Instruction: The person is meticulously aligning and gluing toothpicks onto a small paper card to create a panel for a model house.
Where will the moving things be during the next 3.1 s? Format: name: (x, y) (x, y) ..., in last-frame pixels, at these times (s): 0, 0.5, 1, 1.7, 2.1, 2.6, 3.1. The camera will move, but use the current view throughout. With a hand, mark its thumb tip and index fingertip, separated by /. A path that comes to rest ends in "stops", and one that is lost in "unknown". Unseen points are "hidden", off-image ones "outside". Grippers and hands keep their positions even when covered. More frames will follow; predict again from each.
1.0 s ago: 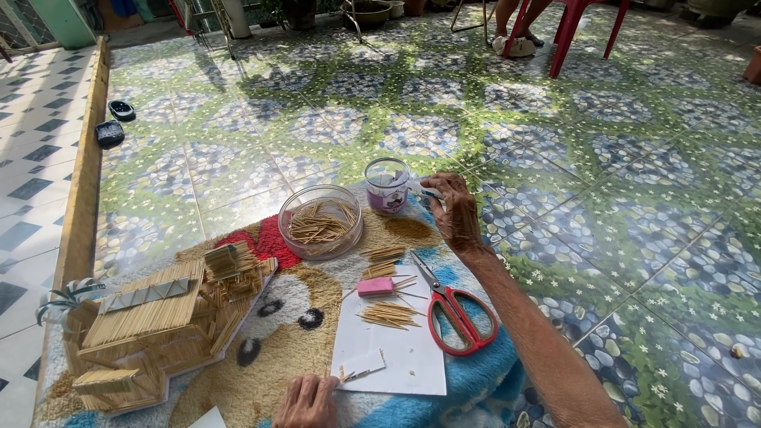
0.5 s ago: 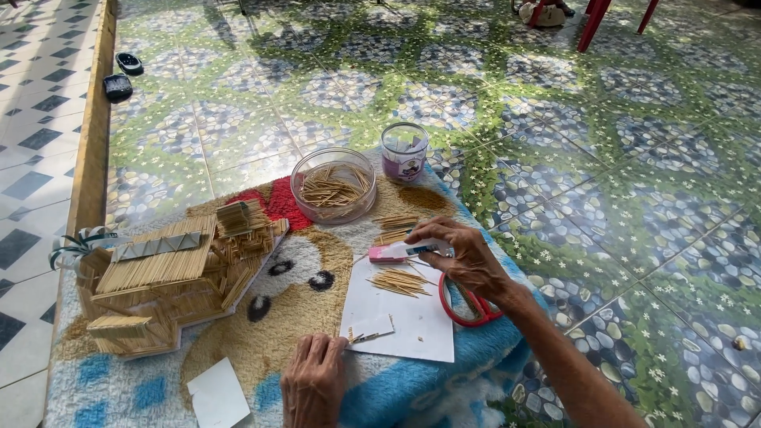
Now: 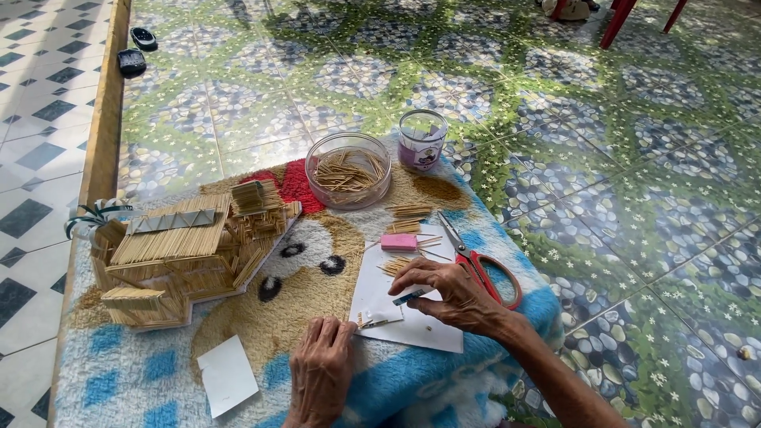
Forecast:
small white glue bottle with blue label: (411, 294) (409, 297) (434, 294) (437, 301) (439, 298) (432, 300) (427, 302)
right hand: (407, 304)/(391, 295) (404, 307)/(388, 298) (430, 303)/(413, 295) (433, 310)/(417, 301) (436, 307)/(420, 298) (428, 305)/(413, 299) (423, 308)/(406, 302)

